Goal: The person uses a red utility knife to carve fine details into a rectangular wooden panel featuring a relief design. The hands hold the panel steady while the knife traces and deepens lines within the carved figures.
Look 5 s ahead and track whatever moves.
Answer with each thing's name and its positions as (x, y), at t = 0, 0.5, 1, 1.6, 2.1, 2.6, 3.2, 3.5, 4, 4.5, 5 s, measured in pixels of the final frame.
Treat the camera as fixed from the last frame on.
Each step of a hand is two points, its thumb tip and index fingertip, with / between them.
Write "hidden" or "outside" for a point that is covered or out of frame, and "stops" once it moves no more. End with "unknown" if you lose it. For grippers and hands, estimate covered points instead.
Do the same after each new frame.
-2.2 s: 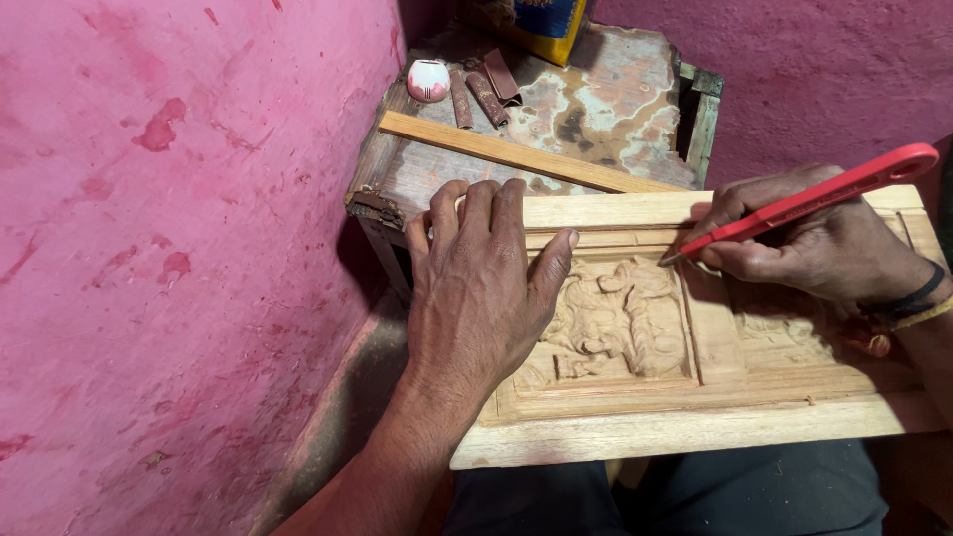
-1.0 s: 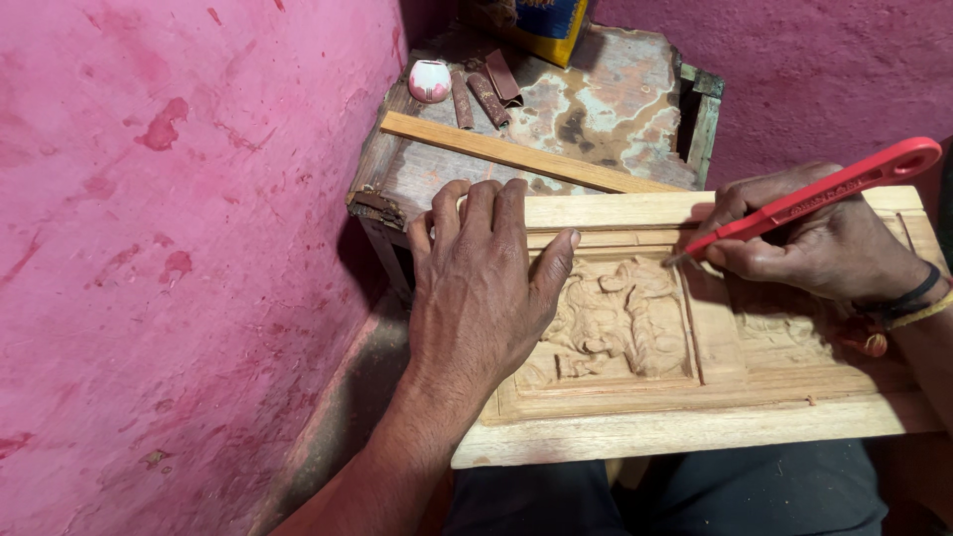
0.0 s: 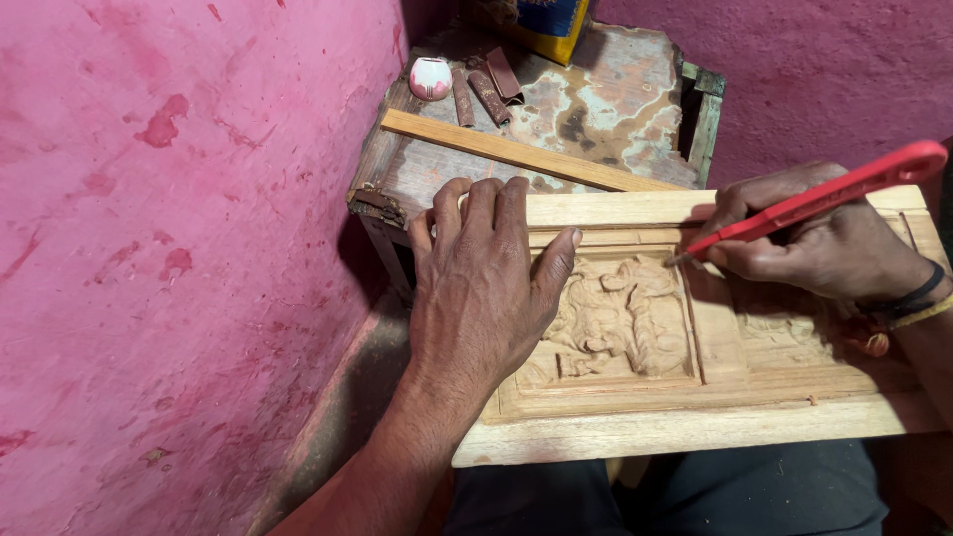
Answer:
red utility knife: (810, 201) (828, 151) (575, 202) (607, 197) (620, 203) (603, 246) (608, 249) (608, 258) (604, 251) (597, 244) (594, 249)
left hand: (575, 239)/(514, 180) (616, 241)/(580, 182) (633, 211)/(624, 213) (660, 235)/(626, 237) (691, 231)/(657, 236) (667, 256)/(652, 243) (669, 254)/(653, 239) (670, 265)/(657, 249) (663, 256)/(669, 235) (656, 257)/(659, 242) (658, 265)/(660, 253)
right hand: (721, 257)/(722, 247) (718, 229)/(715, 214) (797, 145)/(751, 165) (781, 146)/(749, 166) (777, 154)/(743, 166) (778, 158)/(745, 167) (776, 159)/(747, 166) (776, 157)/(746, 166) (780, 158)/(745, 166) (775, 166)/(743, 176) (774, 165)/(744, 173)

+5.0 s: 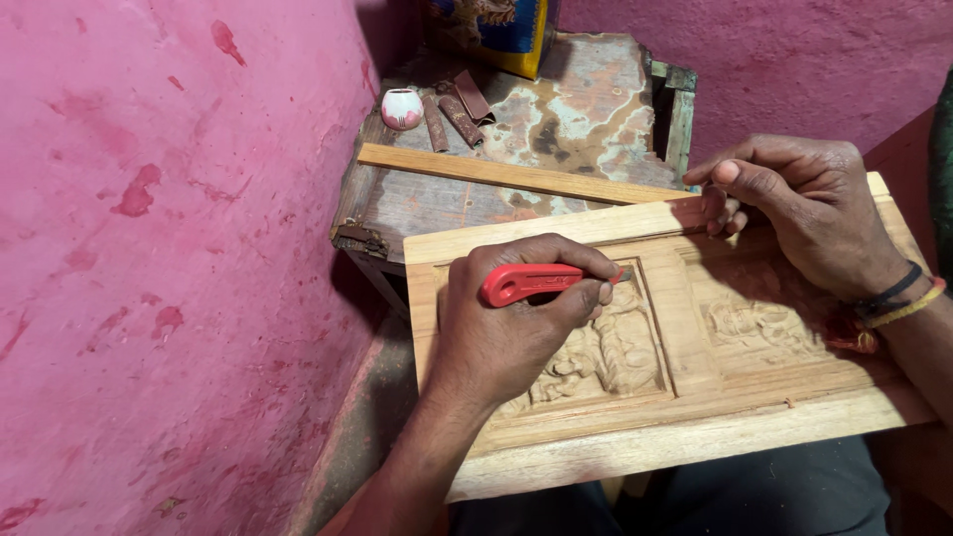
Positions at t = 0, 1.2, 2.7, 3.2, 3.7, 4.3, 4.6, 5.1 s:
red utility knife: (546, 280) (543, 287) (541, 292) (544, 300) (546, 295) stops
right hand: (726, 169)/(700, 178) (726, 164)/(696, 174) (723, 169)/(693, 179) (753, 152)/(722, 166) (857, 102)/(809, 119) (812, 109)/(766, 134) stops

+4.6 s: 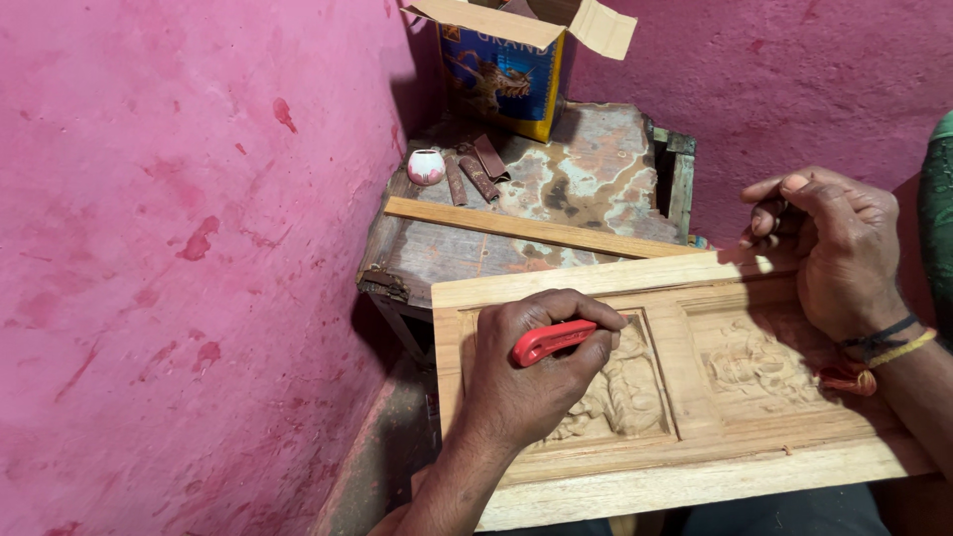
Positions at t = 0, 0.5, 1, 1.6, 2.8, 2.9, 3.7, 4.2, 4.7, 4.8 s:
red utility knife: (560, 338) (561, 336) (562, 342) (563, 343) (545, 328) (559, 321) (843, 204) (788, 255) (763, 279) (757, 286)
carved wooden panel: (677, 383) (677, 381) (675, 384) (678, 382) (683, 368) (681, 362) (676, 369) (670, 369) (667, 370) (675, 374)
left hand: (615, 342)/(616, 330) (617, 340)/(618, 328) (622, 346)/(623, 332) (621, 348)/(622, 334) (596, 305)/(598, 275) (604, 309)/(598, 286) (584, 317)/(561, 266) (580, 322)/(561, 272) (595, 324)/(586, 279) (624, 345)/(613, 287)
right hand: (798, 179)/(755, 199) (799, 178)/(754, 198) (795, 180)/(752, 201) (799, 180)/(753, 199) (763, 206)/(729, 219) (736, 226)/(710, 226) (799, 193)/(734, 211) (710, 269)/(701, 272) (689, 295)/(684, 290) (681, 310)/(674, 299)

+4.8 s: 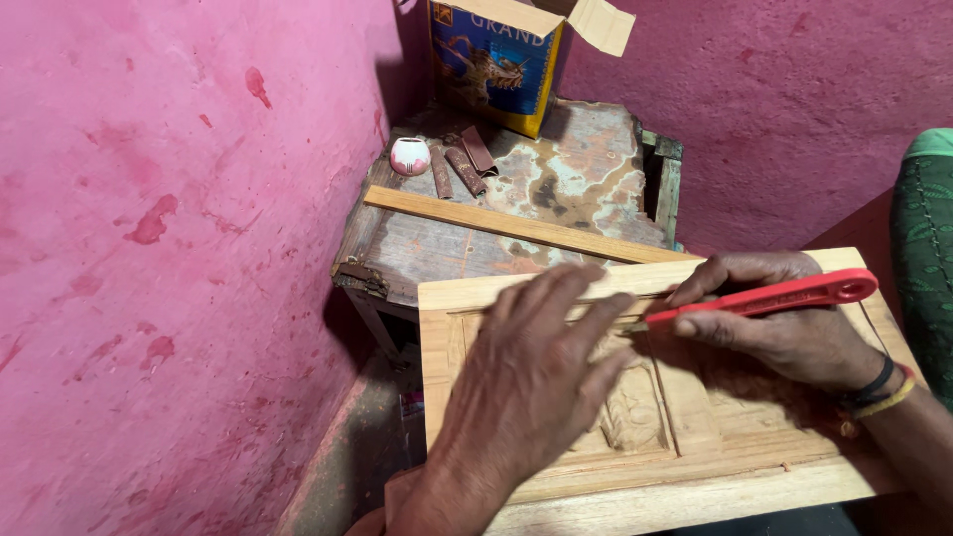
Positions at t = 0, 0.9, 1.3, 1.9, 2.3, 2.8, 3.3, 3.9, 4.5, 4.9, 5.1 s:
red utility knife: (762, 301) (506, 285) (503, 279) (491, 309) (495, 311) (494, 308) (490, 305) (550, 339) (554, 332) stops
left hand: (629, 360)/(619, 297) (573, 288)/(578, 277) (565, 283)/(571, 271) (563, 326)/(576, 306) (564, 331)/(580, 311) (575, 320)/(581, 305) (562, 300)/(578, 292) (612, 334)/(620, 308) (617, 340)/(621, 321) stops
right hand: (682, 323)/(674, 310) (729, 227)/(698, 233) (724, 231)/(693, 235) (723, 234)/(691, 236) (723, 234)/(690, 235) (717, 236)/(689, 236) (722, 236)/(690, 239) (720, 236)/(687, 241) (727, 237)/(693, 238) stops

